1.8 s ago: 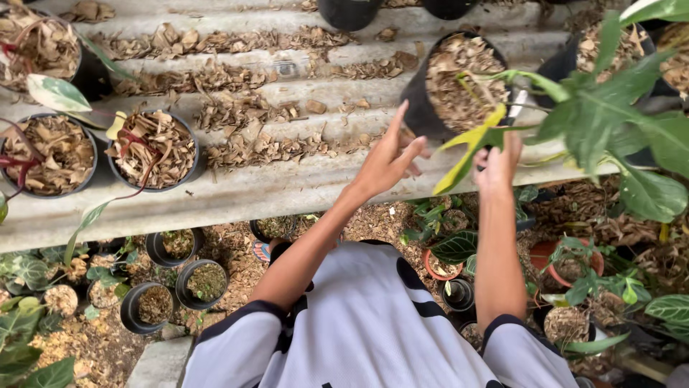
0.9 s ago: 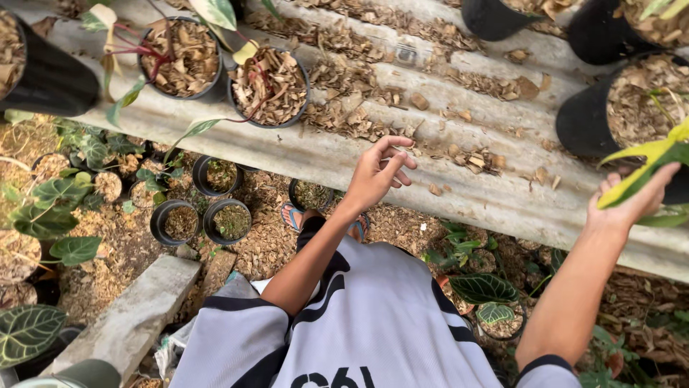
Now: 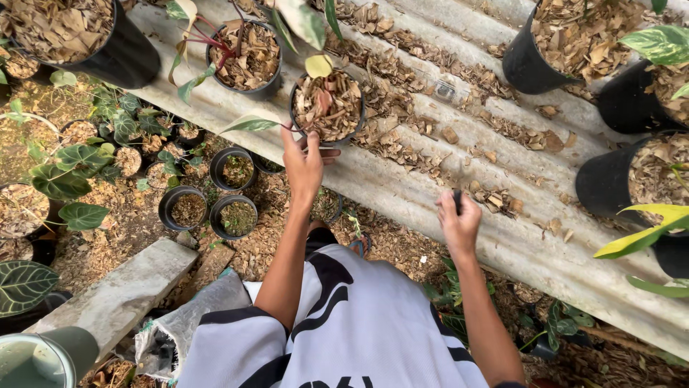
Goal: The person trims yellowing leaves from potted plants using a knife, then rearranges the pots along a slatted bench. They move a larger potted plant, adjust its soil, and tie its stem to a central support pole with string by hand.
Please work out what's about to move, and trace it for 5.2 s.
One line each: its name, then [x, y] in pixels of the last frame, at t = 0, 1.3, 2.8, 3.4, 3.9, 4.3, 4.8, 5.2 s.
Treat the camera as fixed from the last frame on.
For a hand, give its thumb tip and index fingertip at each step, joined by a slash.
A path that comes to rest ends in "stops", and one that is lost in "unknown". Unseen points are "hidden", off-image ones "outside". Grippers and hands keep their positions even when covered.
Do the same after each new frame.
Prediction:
black-handled knife: [458, 197] [505, 203] [482, 206] [499, 212] [508, 191] [491, 133] [491, 175] [498, 134]
small pot with red stems and small yellow leaf: [327, 108] [453, 223] [435, 205] [457, 188] [463, 162] [440, 112] [443, 129] [439, 106]
small pot with long cream-green leaves: [247, 58] [247, 58] [247, 58] [287, 143] [320, 158] [270, 182] [277, 190] [296, 190]
left hand: [313, 132]/[297, 117] [437, 200]/[449, 176] [214, 127]/[201, 131] [267, 184]/[241, 163] [294, 200]/[297, 186] [259, 234]/[233, 208] [268, 239]/[230, 216] [272, 241]/[270, 219]
right hand: [444, 193]/[440, 202] [485, 215]/[488, 211] [465, 212]/[462, 209] [487, 209]/[480, 204] [487, 195]/[484, 199] [460, 150]/[465, 150] [466, 174]/[471, 169] [472, 142]/[470, 149]

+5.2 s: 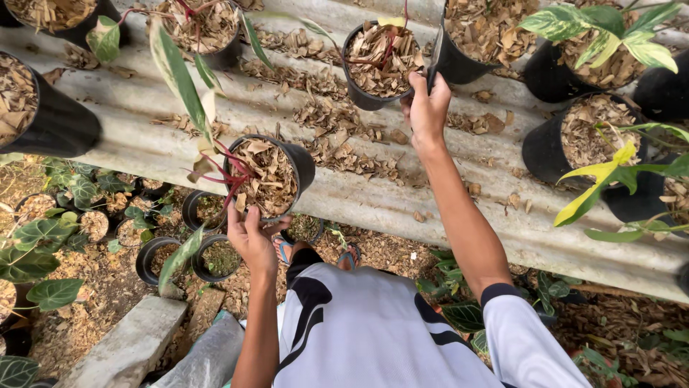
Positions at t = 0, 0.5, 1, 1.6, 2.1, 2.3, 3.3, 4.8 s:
black-handled knife: [435, 59] [418, 42] [416, 43] [418, 104] [418, 94] [421, 96] [326, 54] [423, 132]
small pot with red stems and small yellow leaf: [382, 65] [378, 39] [384, 35] [394, 15] stops
small pot with long cream-green leaves: [268, 176] [270, 191] [304, 175] [372, 108] [387, 100] [378, 92] stops
small pot with red stems and drooping leaves: [202, 30] [202, 30] [202, 30] [202, 30] [202, 30] [202, 30] outside outside
left hand: [252, 206]/[245, 189] [254, 219]/[249, 206] [293, 204]/[271, 186] [351, 137]/[335, 118] [367, 131]/[349, 116] [351, 137]/[334, 119] [125, 8]/outside outside
right hand: [414, 73]/[414, 81] [400, 43]/[403, 50] [396, 33]/[400, 40] [405, 117]/[406, 113] [408, 108]/[413, 109] [410, 107]/[414, 106] [310, 62]/[303, 81] [414, 133]/[421, 129]

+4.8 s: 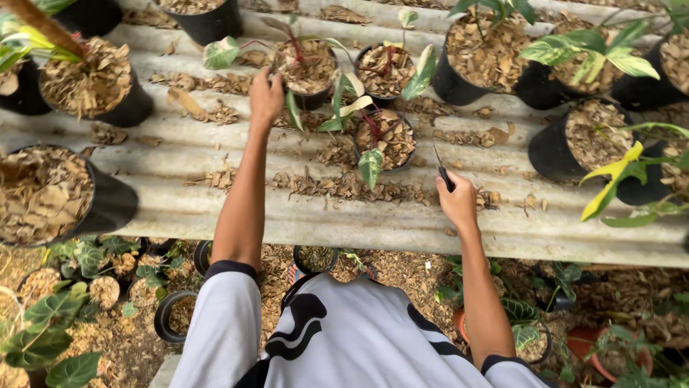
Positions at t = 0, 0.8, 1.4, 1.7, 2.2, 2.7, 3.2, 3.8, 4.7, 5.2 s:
black-handled knife: [444, 174] [435, 186] [431, 165] [443, 164] stops
small pot with red stems and drooping leaves: [305, 71] [320, 64] stops
black pot with variegated plant and coir pole: [59, 196] [59, 196] [59, 196] [59, 196] [59, 196] [69, 181] [137, 156] [198, 145] [211, 141] [204, 145]
left hand: [282, 56]/[274, 45] [313, 170]/[305, 155] [281, 155]/[272, 141] [229, 177]/[228, 169] [14, 258]/[33, 243] outside/[10, 235] [99, 231]/[50, 234] [69, 228]/[77, 227] [143, 143]/[136, 142] [158, 146]/[152, 144]
right hand: [437, 176]/[441, 171] [445, 183]/[453, 168] [439, 172]/[449, 152] [428, 170]/[441, 153] [318, 129]/[315, 122] [101, 196]/[105, 174] [163, 179]/[162, 184] [212, 138]/[205, 137] [220, 150]/[227, 123] [218, 168]/[228, 138]

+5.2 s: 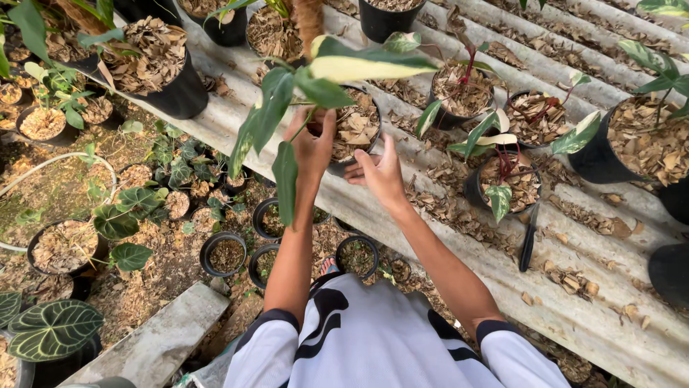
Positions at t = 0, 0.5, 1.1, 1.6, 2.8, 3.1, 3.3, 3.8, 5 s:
black-handled knife: [529, 238] [529, 238] [529, 238] [529, 238] [529, 238] [529, 238] [529, 238] [583, 263] [357, 151]
black pot with variegated plant and coir pole: [344, 127] [350, 139] [350, 140] [361, 147] [361, 147] [361, 147] [361, 147] [361, 147] [371, 142]
left hand: [328, 114]/[323, 111] [335, 121]/[327, 115] [347, 163]/[322, 160] [303, 139]/[291, 121] [341, 135]/[333, 135] [192, 203]/[170, 206] [331, 235]/[338, 236] [379, 149]/[360, 141] [366, 141]/[359, 141]
right hand: [358, 152]/[374, 130] [372, 152]/[387, 131] [391, 137]/[392, 131] [410, 156]/[422, 138] [510, 237]/[506, 216] [540, 264]/[537, 251] [569, 262]/[590, 252] [612, 296]/[602, 288] [385, 190]/[389, 186]

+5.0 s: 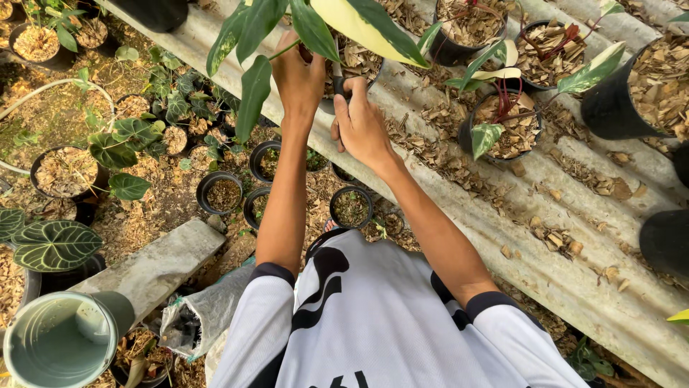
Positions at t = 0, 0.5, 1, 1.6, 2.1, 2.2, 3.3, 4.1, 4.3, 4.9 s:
black-handled knife: [338, 78] [328, 77] [327, 77] [327, 78] [348, 75] [349, 122] [440, 103] [453, 78] [454, 79] [469, 73]
black pot with variegated plant and coir pole: [344, 59] [339, 59] [342, 56] [342, 57] [337, 58] [338, 60] [354, 91] [382, 107] [384, 98] [370, 103]
left hand: [322, 40]/[315, 40] [319, 36]/[311, 42] [320, 40]/[313, 34] [322, 31]/[319, 31] [314, 56]/[311, 67] [307, 89]/[315, 97] [317, 104]/[330, 106] [351, 99]/[331, 83] [363, 111]/[340, 95] [323, 81]/[337, 103]
right hand: [337, 96]/[343, 95] [324, 92]/[332, 93] [320, 93]/[326, 85] [320, 81]/[327, 70] [346, 85]/[343, 84] [358, 86]/[355, 85] [432, 120]/[435, 128] [439, 96]/[444, 103] [434, 99]/[444, 105] [451, 78]/[450, 91]

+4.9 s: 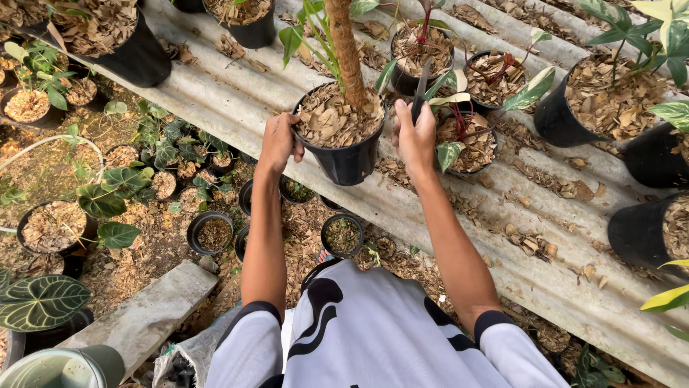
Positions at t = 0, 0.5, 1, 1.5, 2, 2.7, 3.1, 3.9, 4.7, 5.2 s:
black-handled knife: [420, 95] [385, 113] [391, 92] [385, 95] [388, 106] [373, 121] [384, 119] [377, 104] hidden hidden
black pot with variegated plant and coir pole: [340, 129] [331, 155] [337, 112] [335, 109] [339, 109] [333, 92] [323, 95] [334, 95] [327, 98] [325, 95]
left hand: [291, 112]/[305, 130] [297, 117]/[298, 120] [310, 133]/[301, 124] [285, 109]/[297, 124] [293, 91]/[299, 110] [306, 116]/[307, 98] [278, 95]/[291, 100] [291, 83]/[307, 94] [298, 117]/[287, 100] [298, 111]/[279, 83]
right hand: [399, 99]/[402, 111] [373, 128]/[372, 118] [368, 114]/[375, 114] [369, 105]/[371, 116] [371, 105]/[374, 110] [355, 110]/[359, 118] [384, 132]/[392, 126] [383, 104]/[380, 97] [368, 93]/[368, 95] [364, 79]/[358, 71]

